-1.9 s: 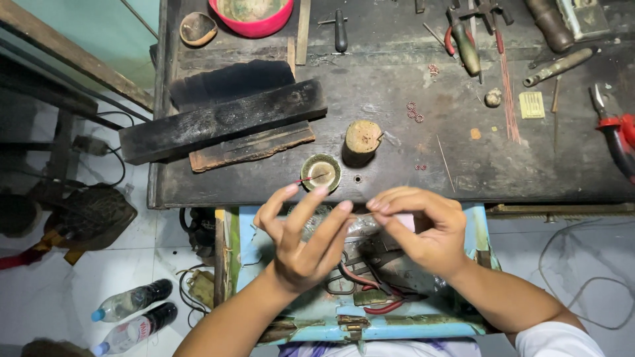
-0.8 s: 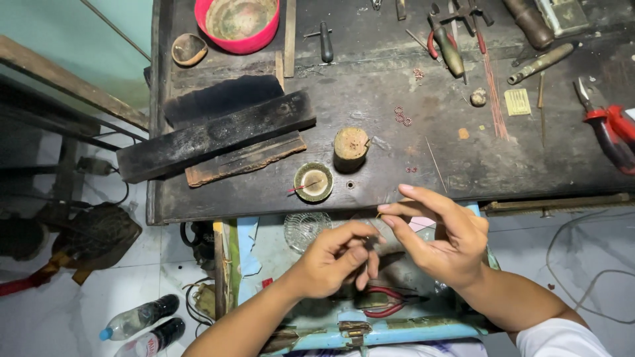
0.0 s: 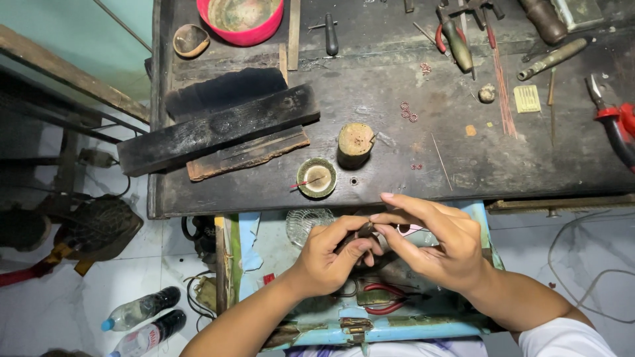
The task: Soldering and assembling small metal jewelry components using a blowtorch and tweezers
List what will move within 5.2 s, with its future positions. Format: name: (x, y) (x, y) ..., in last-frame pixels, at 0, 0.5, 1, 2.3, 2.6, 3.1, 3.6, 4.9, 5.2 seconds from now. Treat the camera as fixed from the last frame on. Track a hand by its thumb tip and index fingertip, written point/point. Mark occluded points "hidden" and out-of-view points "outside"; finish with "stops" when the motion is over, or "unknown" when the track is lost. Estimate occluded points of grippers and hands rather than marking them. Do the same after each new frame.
thin bent copper wire: (397, 228) (380, 232) (386, 240) (386, 241) (385, 242) (385, 243) (387, 240) (385, 240) (404, 210)
small dark-jawed pliers with worn handles: (364, 234) (343, 241) (354, 249) (355, 250) (355, 251) (355, 251) (357, 249) (354, 245) (388, 251)
left hand: (367, 241)/(377, 229) (348, 249)/(354, 242) (359, 256)/(367, 249) (360, 258)/(366, 250) (361, 258)/(367, 250) (360, 259)/(365, 256) (361, 258)/(368, 247) (358, 253)/(362, 250) (384, 260)/(388, 251)
right hand: (381, 226)/(388, 197) (379, 252)/(362, 203) (365, 246)/(361, 239) (366, 245)/(364, 241) (364, 246)/(363, 243) (365, 245)/(363, 242) (368, 243)/(372, 239) (363, 243)/(366, 240) (399, 213)/(409, 211)

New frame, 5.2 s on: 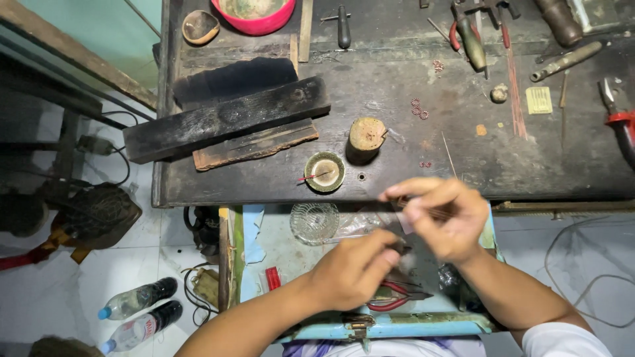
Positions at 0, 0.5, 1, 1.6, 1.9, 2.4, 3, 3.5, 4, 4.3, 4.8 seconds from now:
thin bent copper wire: (417, 206) (374, 212) (364, 207) (358, 202) (353, 202) (336, 193) (356, 205) (358, 205) (345, 201) (346, 199) (359, 207)
small dark-jawed pliers with worn handles: (395, 248) (388, 283) stops
tiny copper ring: (423, 165) (423, 165) (423, 165) (408, 171) (405, 173) (394, 174) (364, 205) (361, 205) (366, 196) (361, 196) (366, 207)
left hand: (392, 256)/(396, 248) (362, 232)/(375, 209) (335, 212)/(352, 204) (337, 205)/(346, 206) (336, 207)/(343, 208) (330, 201)/(333, 202) (347, 208)/(350, 202) (347, 206)/(351, 209) (341, 201)/(344, 202) (338, 200)/(344, 200) (344, 212)/(354, 207)
right hand: (411, 209)/(421, 208) (376, 218)/(369, 214) (420, 175)/(418, 159) (415, 173)/(411, 167) (413, 177)/(405, 170) (397, 176)/(392, 172) (367, 209)/(364, 206) (365, 208)/(362, 206) (364, 202)/(363, 192) (365, 200)/(361, 193) (367, 213)/(365, 201)

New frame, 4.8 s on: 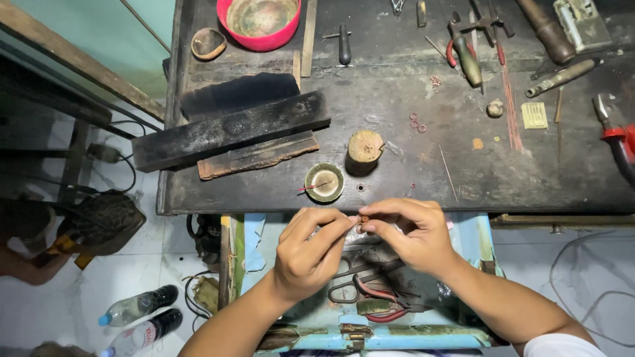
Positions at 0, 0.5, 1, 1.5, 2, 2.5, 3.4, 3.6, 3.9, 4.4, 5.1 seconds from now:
thin bent copper wire: (357, 219) (358, 222) (357, 222) (357, 224) (357, 223) (356, 223) (357, 222) (357, 221) (357, 222) (356, 220) (388, 170)
tiny copper ring: (364, 219) (364, 223) (364, 225) (363, 225) (362, 225) (362, 224) (362, 224) (362, 223) (361, 223) (361, 222) (408, 182)
left hand: (342, 223)/(352, 219) (346, 230)/(356, 222) (346, 230)/(354, 223) (345, 230)/(354, 224) (346, 230)/(353, 223) (347, 229)/(353, 223) (347, 228)/(354, 221) (345, 227)/(354, 221) (347, 227)/(353, 222) (350, 225)/(353, 221) (390, 295)/(386, 294)
right hand: (365, 225)/(364, 213) (363, 229)/(366, 215) (363, 230)/(366, 219) (363, 230)/(366, 220) (362, 231)/(364, 221) (363, 230)/(365, 221) (364, 228)/(363, 221) (366, 225)/(364, 221) (366, 225)/(365, 221) (367, 223)/(367, 223) (415, 184)/(420, 180)

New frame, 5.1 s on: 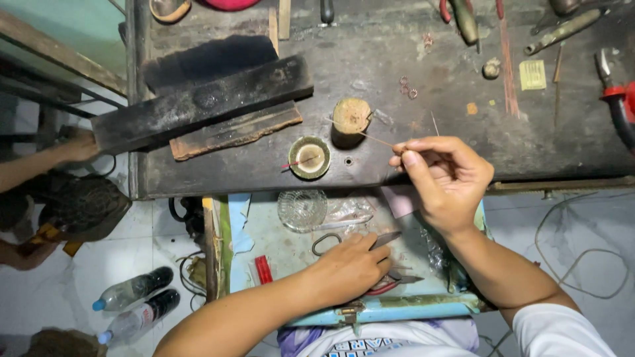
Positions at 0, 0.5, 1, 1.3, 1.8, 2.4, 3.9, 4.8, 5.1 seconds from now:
thin bent copper wire: (377, 140) (373, 183) (327, 196) (321, 196) (319, 197) (320, 198) (320, 200) (300, 195) (289, 186)
small dark-jawed pliers with worn handles: (382, 270) (357, 225) (355, 219) (352, 220) (354, 220) (354, 220) (354, 220) (332, 222) (321, 215)
tiny copper ring: (399, 152) (398, 182) (368, 206) (365, 207) (365, 209) (366, 210) (366, 210) (363, 191) (362, 161)
left hand: (382, 268)/(378, 267) (370, 231)/(366, 206) (352, 232)/(354, 200) (353, 232)/(353, 200) (355, 233)/(356, 205) (356, 234)/(356, 205) (357, 234)/(358, 205) (350, 220)/(337, 195) (332, 210)/(331, 203)
right hand: (406, 153)/(412, 149) (406, 180)/(407, 176) (377, 209)/(378, 205) (374, 208)/(376, 205) (372, 210)/(375, 208) (373, 212)/(375, 209) (373, 211)/(376, 208) (362, 197)/(371, 184) (365, 168)/(366, 160)

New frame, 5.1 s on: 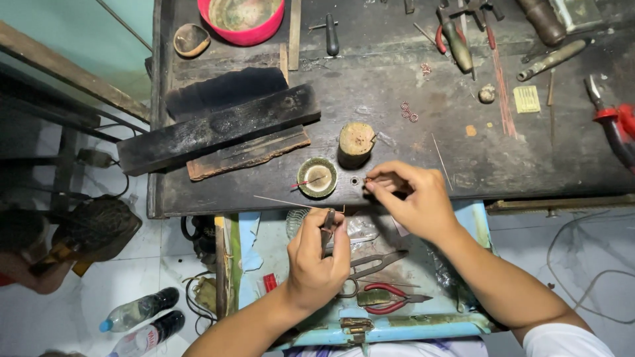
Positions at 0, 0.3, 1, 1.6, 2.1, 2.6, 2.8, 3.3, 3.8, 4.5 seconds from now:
thin bent copper wire: (299, 203) (301, 200) (301, 206) (301, 213) (334, 220) (346, 239) (347, 252) (343, 242) (350, 237) (362, 221)
small dark-jawed pliers with worn handles: (328, 230) (328, 228) (330, 229) (331, 231) (344, 238) (354, 253) (356, 267) (348, 273) (346, 278) (355, 256)
left hand: (339, 226)/(338, 219) (339, 222)/(339, 217) (342, 223)/(339, 225) (343, 223)/(342, 226) (352, 229)/(348, 229) (368, 246)/(358, 246) (370, 269)/(363, 261) (359, 266)/(354, 270) (353, 273)/(343, 275) (362, 263)/(356, 265)
right hand: (370, 186)/(371, 179) (371, 187)/(369, 181) (382, 186)/(379, 184) (372, 191)/(371, 189) (361, 241)/(366, 217) (370, 252)/(376, 237) (372, 269)/(373, 255) (363, 280)/(367, 266) (359, 285)/(364, 274) (367, 257)/(375, 246)

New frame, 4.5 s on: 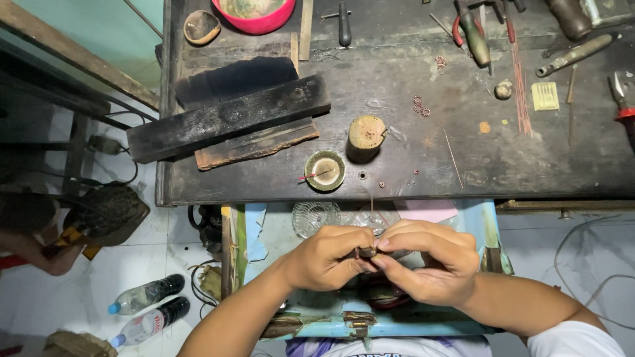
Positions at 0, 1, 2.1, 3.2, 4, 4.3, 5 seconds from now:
thin bent copper wire: (372, 218) (368, 227) (371, 218) (366, 208) (396, 170) (408, 179) (464, 164)
small dark-jawed pliers with worn handles: (363, 254) (358, 260) (358, 250) (357, 250) (400, 292) stops
dark metal loop-handled shears: (375, 262) (375, 262) (375, 262) (375, 262) (375, 262) (374, 260) (393, 259)
left hand: (370, 261)/(364, 262) (370, 253)/(365, 261) (374, 258)/(372, 251) (374, 257)/(377, 247) (401, 306)/(386, 293) (339, 268)/(340, 273) (342, 278)/(333, 262)
right hand: (376, 256)/(384, 245) (373, 267)/(378, 254) (373, 252)/(378, 244) (371, 253)/(376, 241) (402, 189)/(408, 183) (409, 183)/(414, 175) (467, 170)/(478, 164)

